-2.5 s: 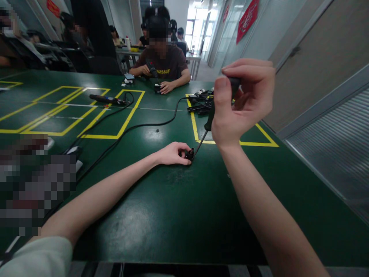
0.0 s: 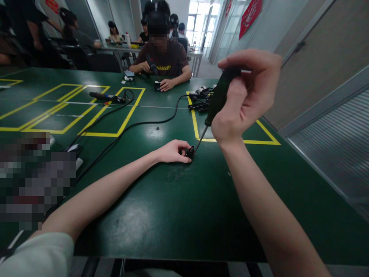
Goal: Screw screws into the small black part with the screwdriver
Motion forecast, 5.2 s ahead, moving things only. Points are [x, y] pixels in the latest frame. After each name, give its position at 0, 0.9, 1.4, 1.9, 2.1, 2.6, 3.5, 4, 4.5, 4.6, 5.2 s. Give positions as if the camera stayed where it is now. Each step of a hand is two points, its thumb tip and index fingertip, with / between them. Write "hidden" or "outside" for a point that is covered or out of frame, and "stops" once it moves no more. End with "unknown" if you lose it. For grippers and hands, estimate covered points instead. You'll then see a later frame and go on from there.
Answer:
left hand: [191, 162]/[193, 157] [191, 162]/[193, 157] [191, 162]/[192, 157] [190, 162]/[191, 157] [190, 162]/[191, 157] [190, 162]/[191, 157] [189, 163]/[187, 159] stops
right hand: [240, 81]/[222, 69] [239, 75]/[219, 63] [228, 70]/[220, 59] [238, 58]/[217, 68] [245, 52]/[220, 68] [274, 14]/[222, 77] [279, 27]/[215, 78] [278, 31]/[214, 80] [260, 38]/[213, 82] [259, 42]/[215, 78] [271, 35]/[222, 72]

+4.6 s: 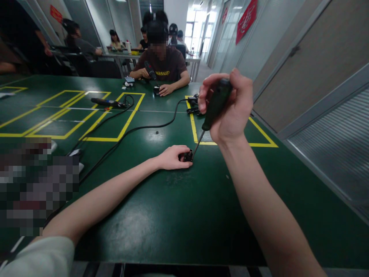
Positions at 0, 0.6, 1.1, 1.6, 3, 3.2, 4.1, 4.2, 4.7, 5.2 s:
left hand: [192, 165]/[187, 163] [192, 165]/[185, 163] [191, 165]/[188, 164] [192, 165]/[189, 163] [192, 165]/[189, 163] [193, 165]/[189, 163] [193, 163]/[190, 163] [193, 163]/[190, 163] [192, 163]/[189, 162] [196, 171]/[191, 159]
right hand: [246, 56]/[209, 86] [257, 50]/[216, 81] [276, 43]/[210, 82] [241, 62]/[210, 85] [265, 51]/[208, 79] [241, 55]/[219, 83] [262, 51]/[208, 87] [264, 50]/[208, 88] [281, 36]/[212, 82] [266, 34]/[213, 83]

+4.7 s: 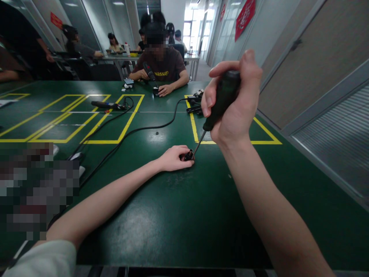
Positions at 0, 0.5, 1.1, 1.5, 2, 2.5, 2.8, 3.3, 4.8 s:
screwdriver with dark green handle: [213, 117] [212, 120] [207, 122] [200, 119] [206, 117] [208, 121] [207, 122] [211, 123] [210, 126]
left hand: [194, 163]/[191, 163] [198, 172]/[192, 159] [196, 170]/[188, 162] [196, 169]/[185, 160] [195, 169]/[184, 160] [197, 169]/[182, 158] [197, 169]/[182, 159] [198, 174]/[183, 162] [195, 169]/[183, 163]
right hand: [279, 26]/[209, 79] [263, 25]/[209, 80] [274, 30]/[199, 88] [235, 30]/[198, 84] [237, 42]/[208, 87] [228, 55]/[219, 84] [256, 50]/[211, 89] [198, 108]/[210, 100] [197, 143]/[200, 137]

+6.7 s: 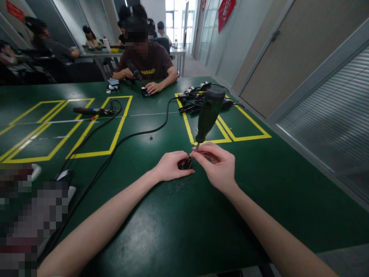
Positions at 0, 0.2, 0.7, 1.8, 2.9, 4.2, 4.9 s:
right hand: [193, 154]/[193, 154] [193, 151]/[189, 149] [190, 152]/[189, 151] [190, 153]/[187, 156] [194, 144]/[186, 149] [192, 141]/[187, 149] [191, 139]/[182, 145]

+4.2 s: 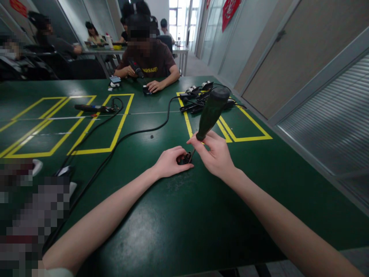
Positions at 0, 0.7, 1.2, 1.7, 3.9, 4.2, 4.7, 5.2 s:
screwdriver with dark green handle: [205, 127] [202, 125] [206, 123] [211, 121] [205, 123] [199, 121] [204, 120] [203, 122]
right hand: [193, 140]/[187, 148] [191, 138]/[183, 144] [188, 139]/[192, 137] [195, 125]/[194, 144] [192, 133]/[207, 82] [185, 134]/[196, 84] [191, 130]/[207, 85] [192, 131]/[207, 79]

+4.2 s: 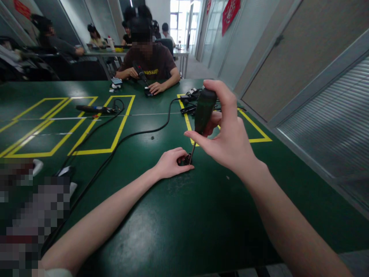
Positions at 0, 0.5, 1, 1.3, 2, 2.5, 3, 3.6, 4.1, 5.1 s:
screwdriver with dark green handle: [200, 123] [205, 122] [204, 124] [205, 122] [205, 125] [209, 129] [210, 128] [206, 124] [205, 123] [203, 124]
right hand: [186, 135]/[197, 87] [192, 132]/[208, 88] [193, 132]/[208, 83] [196, 132]/[210, 80] [197, 127]/[214, 92] [250, 67]/[208, 125] [260, 55]/[211, 116] [247, 55]/[207, 105] [245, 62]/[205, 95] [249, 44]/[211, 94]

